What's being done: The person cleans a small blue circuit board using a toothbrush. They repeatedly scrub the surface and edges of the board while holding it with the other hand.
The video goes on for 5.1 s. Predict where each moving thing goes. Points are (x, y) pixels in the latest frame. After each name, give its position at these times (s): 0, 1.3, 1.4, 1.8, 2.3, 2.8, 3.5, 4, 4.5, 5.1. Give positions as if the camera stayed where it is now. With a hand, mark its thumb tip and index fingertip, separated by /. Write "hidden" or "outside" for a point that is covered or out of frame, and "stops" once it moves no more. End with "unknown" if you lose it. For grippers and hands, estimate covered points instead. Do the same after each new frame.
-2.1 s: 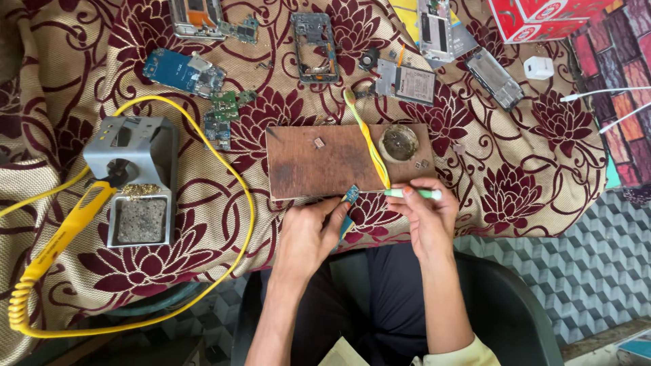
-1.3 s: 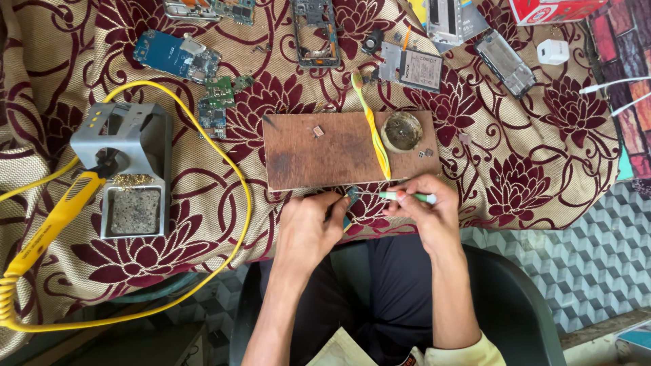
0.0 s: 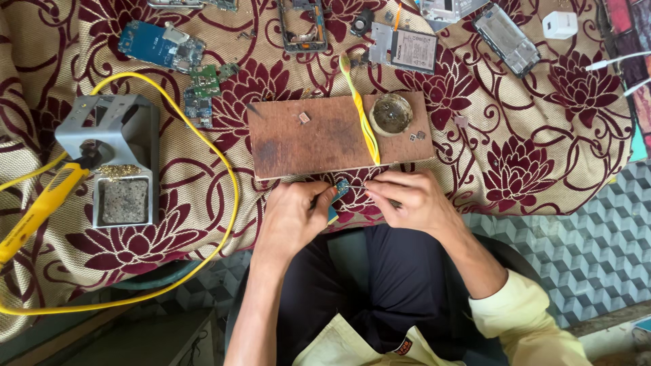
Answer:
small blue circuit board: (335, 200) (325, 216) (326, 217) (331, 211) (326, 198) (328, 198) (326, 198) (326, 201) (335, 204) (332, 221)
green and white screwdriver: (384, 195) hidden hidden hidden (336, 119) (321, 138) stops
yellow toothbrush: (361, 112) (361, 112) (361, 112) (361, 112) (361, 112) (351, 110) (360, 154) (439, 182) (330, 157) (332, 173)
left hand: (330, 191)/(329, 198) (321, 191)/(321, 197) (322, 192)/(322, 198) (329, 191)/(327, 194) (316, 188)/(312, 186) (320, 190)/(317, 191) (313, 187)/(314, 182) (321, 184)/(315, 192) (324, 193)/(321, 193) (325, 193)/(322, 179)
right hand: (369, 194)/(366, 186) (341, 202)/(360, 195) (342, 202)/(361, 195) (353, 184)/(367, 172) (352, 137)/(353, 117) (368, 149)/(379, 135) (386, 191)/(367, 158) (370, 184)/(378, 185) (340, 191)/(341, 185) (336, 197)/(338, 188)

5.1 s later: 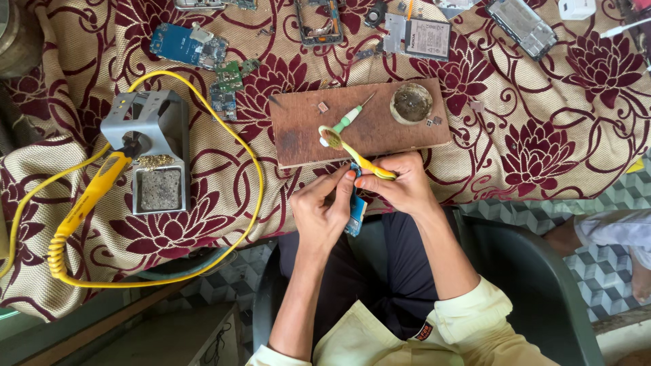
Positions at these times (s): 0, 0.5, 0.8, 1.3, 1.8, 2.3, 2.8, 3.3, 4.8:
small blue circuit board: (356, 203) (356, 206) (357, 206) (357, 206) (359, 200) (358, 201) (349, 176) (288, 167) (288, 170)
yellow toothbrush: (356, 157) (352, 166) (351, 164) (346, 174) (354, 153) (355, 153) (369, 116) (331, 152) (310, 167)
left hand: (349, 175)/(347, 162) (346, 175)/(343, 169) (348, 177)/(345, 168) (345, 181)/(340, 172) (346, 177)/(342, 170) (346, 175)/(342, 170) (346, 179)/(343, 156) (292, 167)/(284, 160) (287, 162)/(284, 156)
right hand: (359, 182)/(361, 173) (359, 185)/(361, 179) (358, 185)/(361, 180) (359, 186)/(354, 175) (361, 180)/(358, 171) (361, 182)/(359, 172) (378, 152)/(363, 155) (358, 175)/(347, 151) (346, 194)/(333, 171)

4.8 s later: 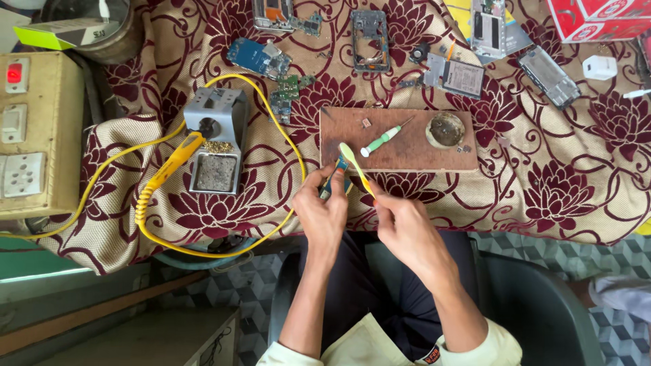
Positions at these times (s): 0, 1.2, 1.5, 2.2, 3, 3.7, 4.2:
yellow toothbrush: (360, 174) (378, 145) (366, 144) (424, 143) (413, 166) (361, 150) (350, 137)
left hand: (336, 171)/(332, 166) (336, 171)/(333, 168) (337, 170)/(333, 167) (329, 173)/(328, 166) (330, 183)/(323, 176) (335, 182)/(328, 188) (338, 184)/(330, 192)
right hand: (382, 206)/(373, 185) (370, 163)/(368, 157) (367, 163)/(364, 153) (439, 156)/(403, 148) (409, 191)/(412, 193) (377, 154)/(369, 144) (352, 154)/(352, 146)

